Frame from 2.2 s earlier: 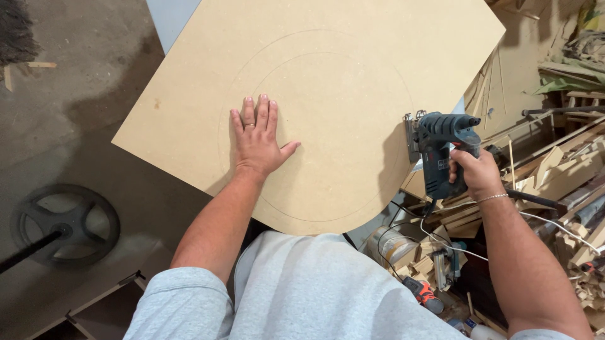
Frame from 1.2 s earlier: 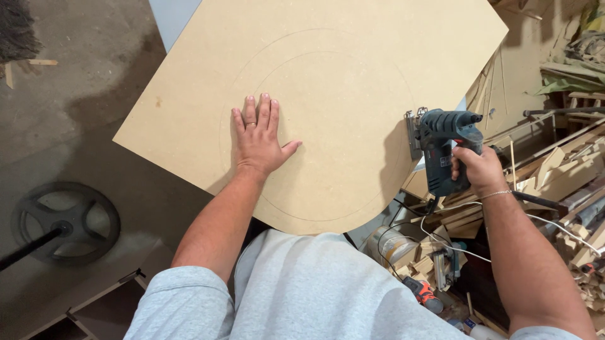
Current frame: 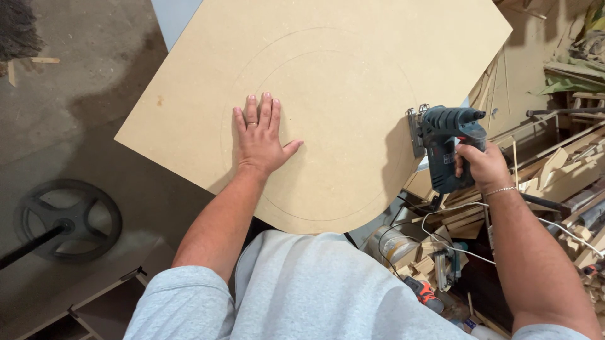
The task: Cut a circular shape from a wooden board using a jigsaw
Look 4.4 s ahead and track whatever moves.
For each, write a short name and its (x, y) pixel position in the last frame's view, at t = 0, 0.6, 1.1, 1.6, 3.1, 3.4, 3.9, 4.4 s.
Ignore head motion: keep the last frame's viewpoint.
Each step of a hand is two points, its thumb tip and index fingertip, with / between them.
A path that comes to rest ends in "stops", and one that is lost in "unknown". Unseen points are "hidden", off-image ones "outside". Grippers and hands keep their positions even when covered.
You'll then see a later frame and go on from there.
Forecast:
right hand: (457, 147)/(460, 158) (457, 145)/(461, 151) (458, 144)/(461, 152) (458, 143)/(461, 153) (458, 139)/(461, 150) (457, 139)/(461, 150) (457, 138)/(460, 147) (458, 137)/(461, 145)

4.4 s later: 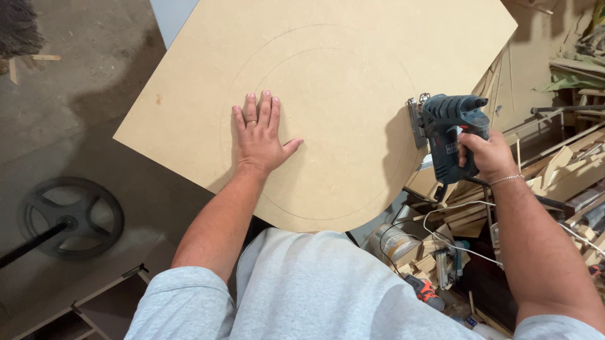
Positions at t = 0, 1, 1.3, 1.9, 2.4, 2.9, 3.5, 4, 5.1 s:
dark teal jigsaw: (448, 130) (448, 129) (448, 128) (448, 129) (446, 129) (456, 124) (459, 123) (457, 127) (456, 129)
wooden board with drawn circles: (320, 86) (320, 87) (320, 87) (320, 87) (320, 82) (328, 75) (333, 74) (332, 71) (334, 69)
left hand: (301, 141)/(276, 97) (302, 141)/(276, 98) (301, 141)/(276, 98) (187, 130)/(136, 142) (169, 114)/(116, 132) (179, 115)/(130, 132) (183, 111)/(133, 126) (182, 92)/(129, 103) (309, 142)/(280, 107)
right hand: (460, 136)/(463, 144) (460, 134)/(463, 145) (459, 133)/(463, 146) (457, 134)/(459, 149) (456, 135)/(460, 142) (467, 129)/(470, 141) (472, 128)/(474, 140) (469, 131)/(472, 144) (466, 133)/(470, 141)

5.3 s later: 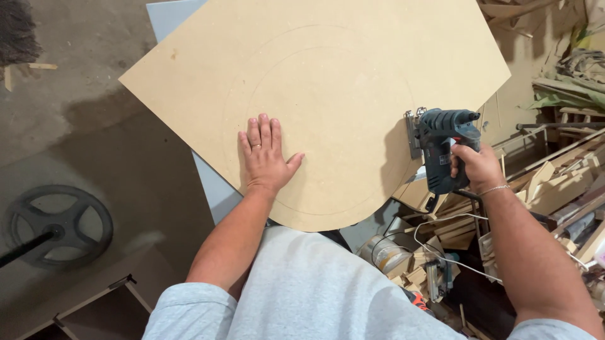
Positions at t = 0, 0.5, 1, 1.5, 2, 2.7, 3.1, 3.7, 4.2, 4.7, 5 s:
dark teal jigsaw: (442, 144) (442, 141) (443, 139) (442, 138) (443, 136) (443, 134) (443, 133) (443, 132) stops
right hand: (453, 147)/(455, 155) (453, 145)/(456, 155) (453, 144)/(456, 153) (453, 142)/(456, 151) (453, 140)/(457, 147) (453, 138)/(456, 143) (453, 137)/(457, 143) (453, 135)/(456, 142) stops

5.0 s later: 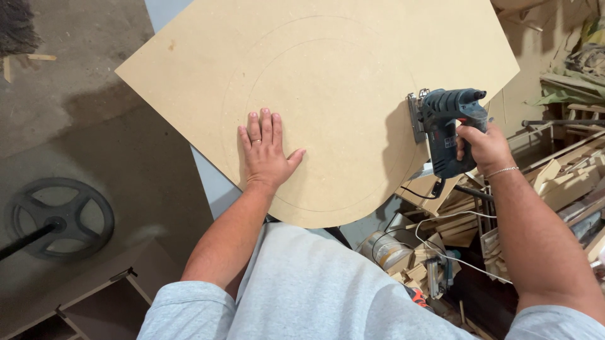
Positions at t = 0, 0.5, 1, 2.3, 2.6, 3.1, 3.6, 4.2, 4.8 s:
left hand: (303, 150)/(275, 113) (303, 150)/(275, 113) (303, 150)/(275, 114) (304, 150)/(275, 113) (303, 150)/(275, 114) (304, 150)/(275, 113) (303, 151)/(275, 113) (350, 198)/(349, 166) (327, 239)/(322, 245)

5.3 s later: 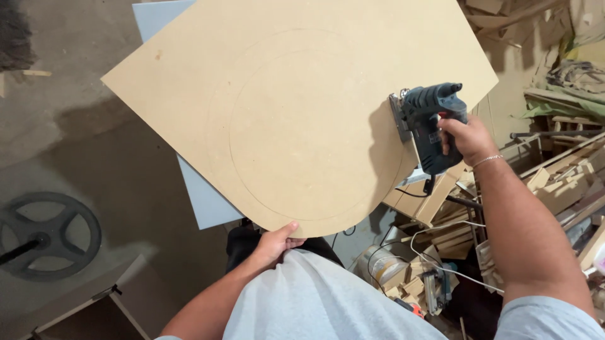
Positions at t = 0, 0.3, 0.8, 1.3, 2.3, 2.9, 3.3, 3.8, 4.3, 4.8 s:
dark teal jigsaw: (430, 122) (422, 144) (419, 160) (420, 162) (428, 164) (431, 162) (432, 164) (432, 161) stops
wooden board with drawn circles: (313, 87) (308, 97) (308, 107) (312, 103) (331, 96) stops
left hand: (297, 223)/(295, 226) (283, 240)/(278, 239) (270, 245)/(261, 244) (173, 153)/(147, 145) (206, 91)/(158, 76) (230, 110)/(182, 87) stops
right hand: (438, 124)/(443, 136) (430, 144)/(433, 157) (426, 162)/(428, 177) (427, 166)/(431, 176) (436, 163)/(437, 175) (439, 164)/(440, 176) (439, 165)/(440, 176) (440, 162)/(442, 173) stops

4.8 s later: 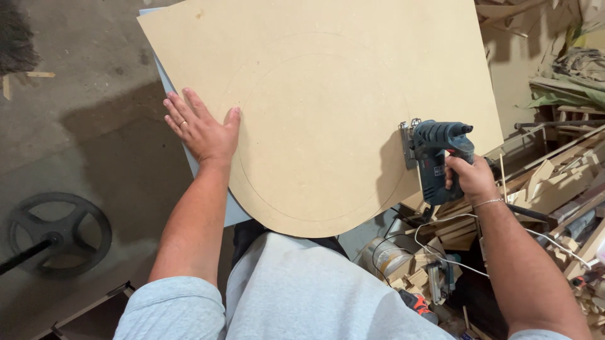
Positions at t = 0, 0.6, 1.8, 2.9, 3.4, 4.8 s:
right hand: (445, 156)/(448, 168) (445, 155)/(447, 167) (446, 152)/(448, 162) (445, 150)/(447, 160) stops

